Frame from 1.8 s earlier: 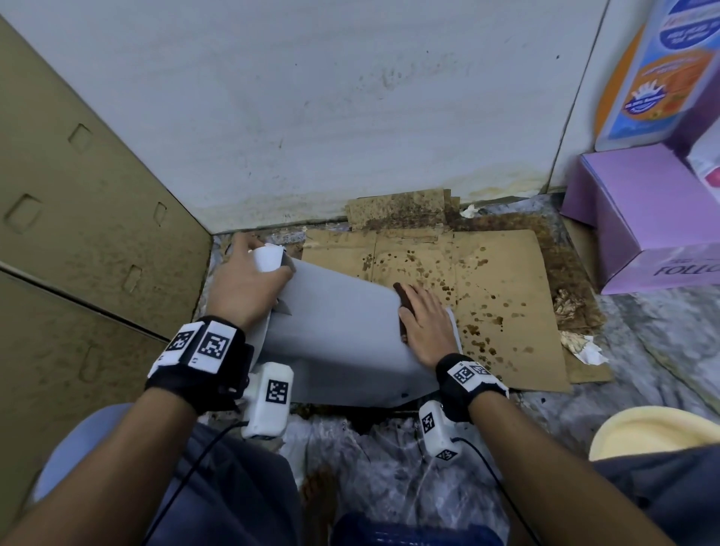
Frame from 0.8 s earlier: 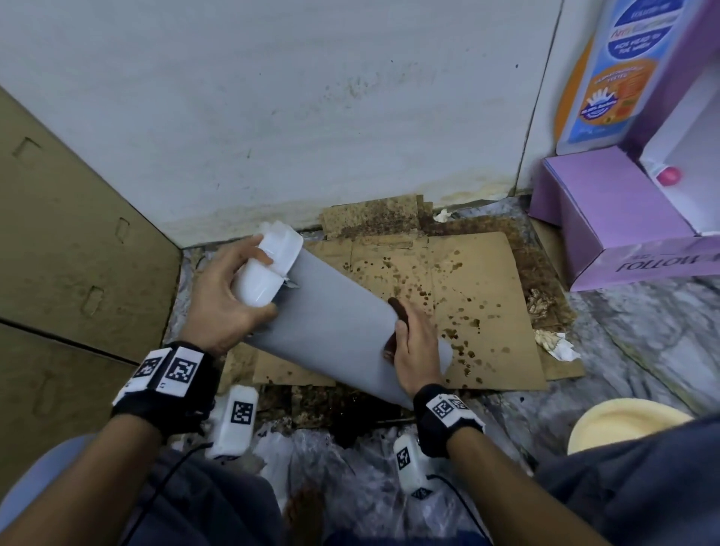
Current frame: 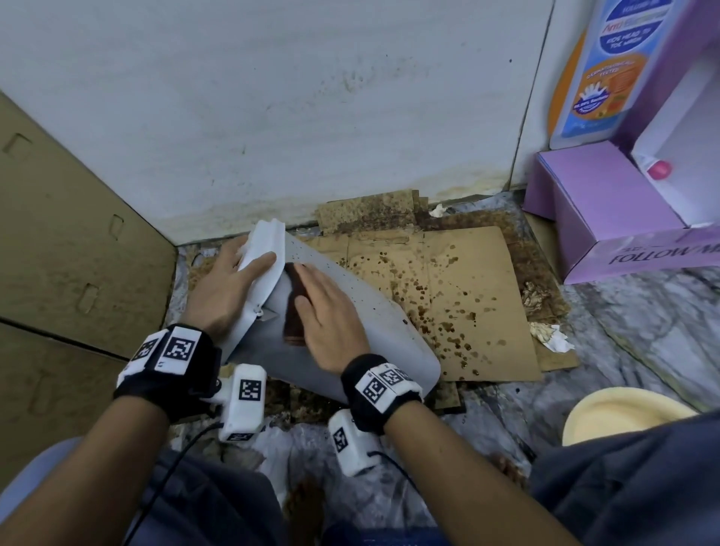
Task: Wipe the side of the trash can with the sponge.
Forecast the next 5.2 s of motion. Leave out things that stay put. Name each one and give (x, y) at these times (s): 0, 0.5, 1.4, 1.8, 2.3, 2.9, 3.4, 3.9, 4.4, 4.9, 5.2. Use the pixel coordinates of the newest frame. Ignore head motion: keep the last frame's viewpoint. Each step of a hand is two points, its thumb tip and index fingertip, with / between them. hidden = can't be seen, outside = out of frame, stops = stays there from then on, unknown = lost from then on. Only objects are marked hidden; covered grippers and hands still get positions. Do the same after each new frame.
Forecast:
grey pedal trash can with white lid: (326, 323) (327, 322) (312, 320) (314, 320) (306, 322) (317, 318) (315, 323) (318, 321) (308, 324) stops
dark brown sponge: (296, 304) (294, 300) (332, 321) (388, 341) (376, 345) (322, 306) (357, 326) (299, 291) (368, 337) (375, 338) (378, 340)
left hand: (270, 248)/(253, 234) (275, 258)/(260, 237) (253, 258)/(248, 241) (254, 260)/(249, 240) (242, 264)/(236, 247) (269, 261)/(260, 235) (277, 282)/(256, 256) (274, 276)/(256, 250) (265, 288)/(253, 259) (248, 295)/(243, 264) (252, 296)/(247, 264)
right hand: (303, 293)/(300, 265) (303, 285)/(300, 264) (337, 312)/(336, 294) (390, 334)/(386, 322) (381, 336)/(378, 320) (323, 293)/(320, 274) (354, 338)/(352, 330) (288, 284)/(294, 258) (355, 340)/(357, 329) (369, 348)/(365, 338) (369, 340)/(368, 335)

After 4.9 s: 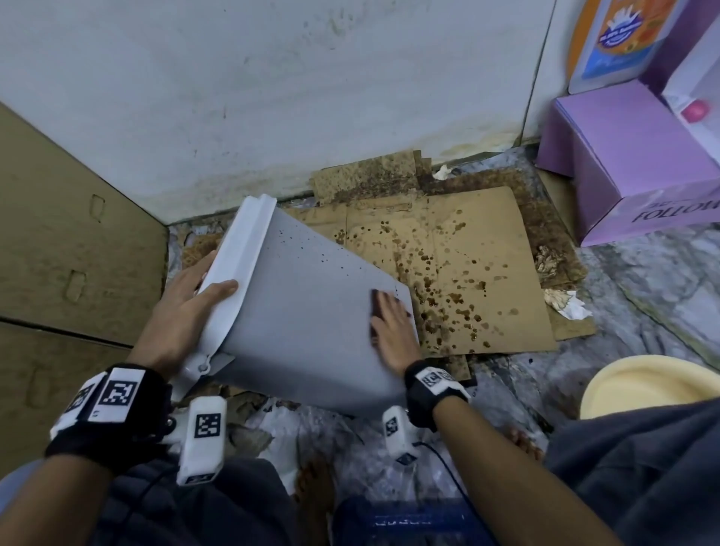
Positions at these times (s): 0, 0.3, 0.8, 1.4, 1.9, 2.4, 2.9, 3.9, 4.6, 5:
grey pedal trash can with white lid: (300, 311) (302, 309) (300, 308) (307, 317) (301, 323) (298, 317) (291, 320) stops
dark brown sponge: (379, 315) (383, 317) (399, 324) (302, 312) (288, 302) (288, 284) (324, 291) (283, 272) (280, 266) (362, 293)
left hand: (234, 278)/(226, 243) (237, 279)/(231, 243) (235, 281)/(229, 245) (249, 274)/(224, 247) (242, 289)/(220, 267) (243, 281)/(223, 252) (236, 288)/(217, 256) (234, 298)/(211, 266) stops
right hand: (373, 327)/(369, 315) (373, 318)/(372, 312) (394, 329)/(398, 317) (282, 316)/(280, 274) (261, 313)/(267, 268) (264, 286)/(271, 249) (299, 284)/(312, 253) (268, 265)/(267, 231) (258, 262)/(257, 231) (346, 287)/(355, 262)

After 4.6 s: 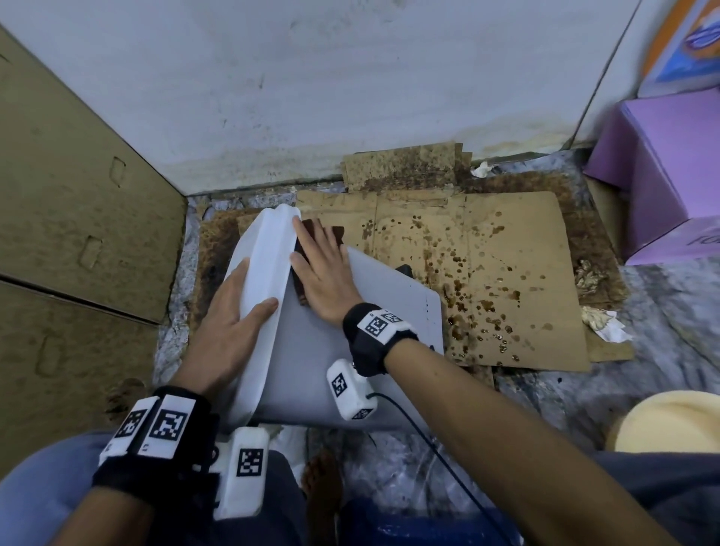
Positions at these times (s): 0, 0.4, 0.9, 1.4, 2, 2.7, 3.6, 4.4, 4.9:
grey pedal trash can with white lid: (328, 326) (325, 323) (326, 323) (329, 323) (326, 320) (326, 321) (333, 340) (369, 258) (371, 267)
dark brown sponge: (317, 258) (397, 293) (394, 303) (368, 309) (387, 296) (345, 282) (357, 300) (381, 257) (350, 215)
left hand: (272, 293)/(244, 253) (268, 291)/(245, 252) (263, 292)/(243, 255) (264, 293)/(246, 254) (262, 290)/(246, 252) (274, 297)/(247, 255) (294, 270)/(258, 231) (304, 259)/(278, 176) (317, 254)/(282, 197)
right hand: (295, 252)/(296, 218) (381, 286)/(391, 259) (381, 301)/(387, 270) (350, 312)/(356, 274) (373, 290)/(382, 260) (329, 279)/(334, 242) (341, 305)/(343, 262) (376, 258)/(376, 219) (348, 202)/(359, 157)

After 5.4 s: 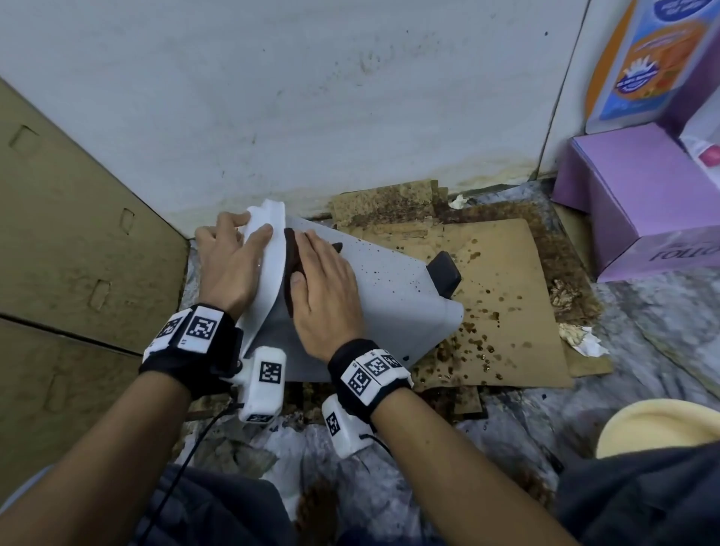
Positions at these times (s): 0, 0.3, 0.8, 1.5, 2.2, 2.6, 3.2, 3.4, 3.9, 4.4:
grey pedal trash can with white lid: (343, 299) (337, 300) (339, 302) (332, 307) (330, 309) (328, 311) (334, 317) (336, 316) (331, 322) (324, 326)
dark brown sponge: (299, 267) (362, 285) (319, 275) (330, 278) (370, 282) (398, 296) (285, 294) (291, 275) (283, 289) (382, 288)
left hand: (266, 222)/(252, 217) (256, 227)/(245, 224) (255, 232)/(244, 223) (240, 242)/(230, 233) (240, 242)/(231, 232) (235, 249)/(225, 238) (242, 236)/(233, 226) (245, 239)/(235, 228) (242, 250)/(232, 235) (235, 259)/(222, 240)
right hand: (300, 272)/(300, 233) (362, 283)/(361, 252) (318, 278)/(315, 248) (326, 285)/(322, 255) (365, 285)/(360, 260) (395, 289)/(392, 267) (280, 292)/(277, 245) (283, 270)/(284, 225) (270, 287)/(270, 243) (378, 281)/(382, 255)

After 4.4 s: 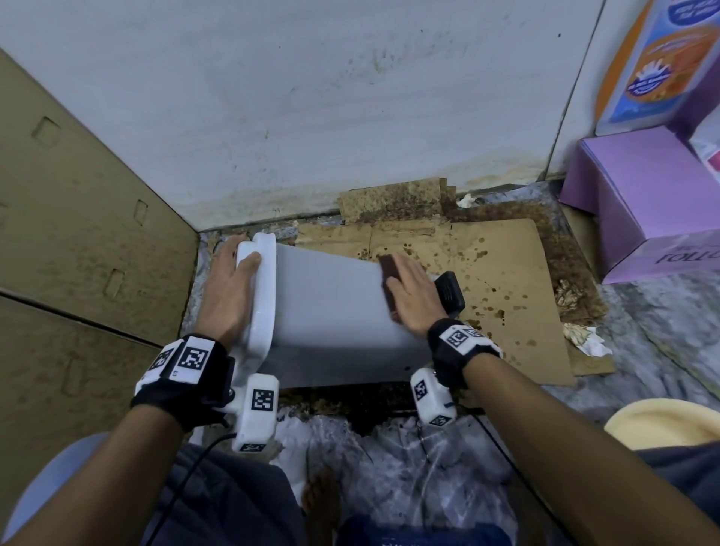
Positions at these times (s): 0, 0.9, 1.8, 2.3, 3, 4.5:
dark brown sponge: (391, 283) (394, 282) (340, 284) (392, 290) (387, 278) (449, 332)
right hand: (388, 276)/(392, 251) (391, 273)/(392, 257) (346, 279)/(344, 254) (386, 288)/(409, 268) (381, 273)/(394, 253) (455, 346)/(457, 311)

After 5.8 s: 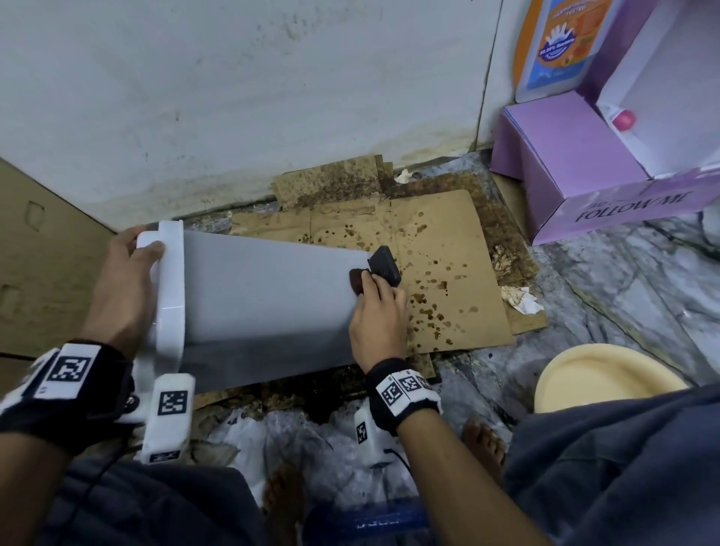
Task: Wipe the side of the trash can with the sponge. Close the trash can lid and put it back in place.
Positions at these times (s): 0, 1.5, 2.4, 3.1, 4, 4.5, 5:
grey pedal trash can with white lid: (264, 307) (251, 315) (253, 306) (253, 306) (243, 312) (287, 324) (291, 339)
dark brown sponge: (362, 283) (409, 276) (407, 258) (201, 270) (322, 233) (286, 238) (312, 263)
left hand: (151, 240)/(152, 234) (131, 266)/(128, 244) (136, 262)/(130, 242) (133, 259)/(137, 233) (163, 248)/(149, 230) (247, 266)/(202, 185) (224, 280)/(184, 238)
right hand: (364, 301)/(366, 276) (405, 258)/(383, 257) (399, 236)/(377, 246) (195, 269)/(187, 248) (302, 187)/(300, 209) (250, 244)/(228, 194) (265, 260)/(244, 208)

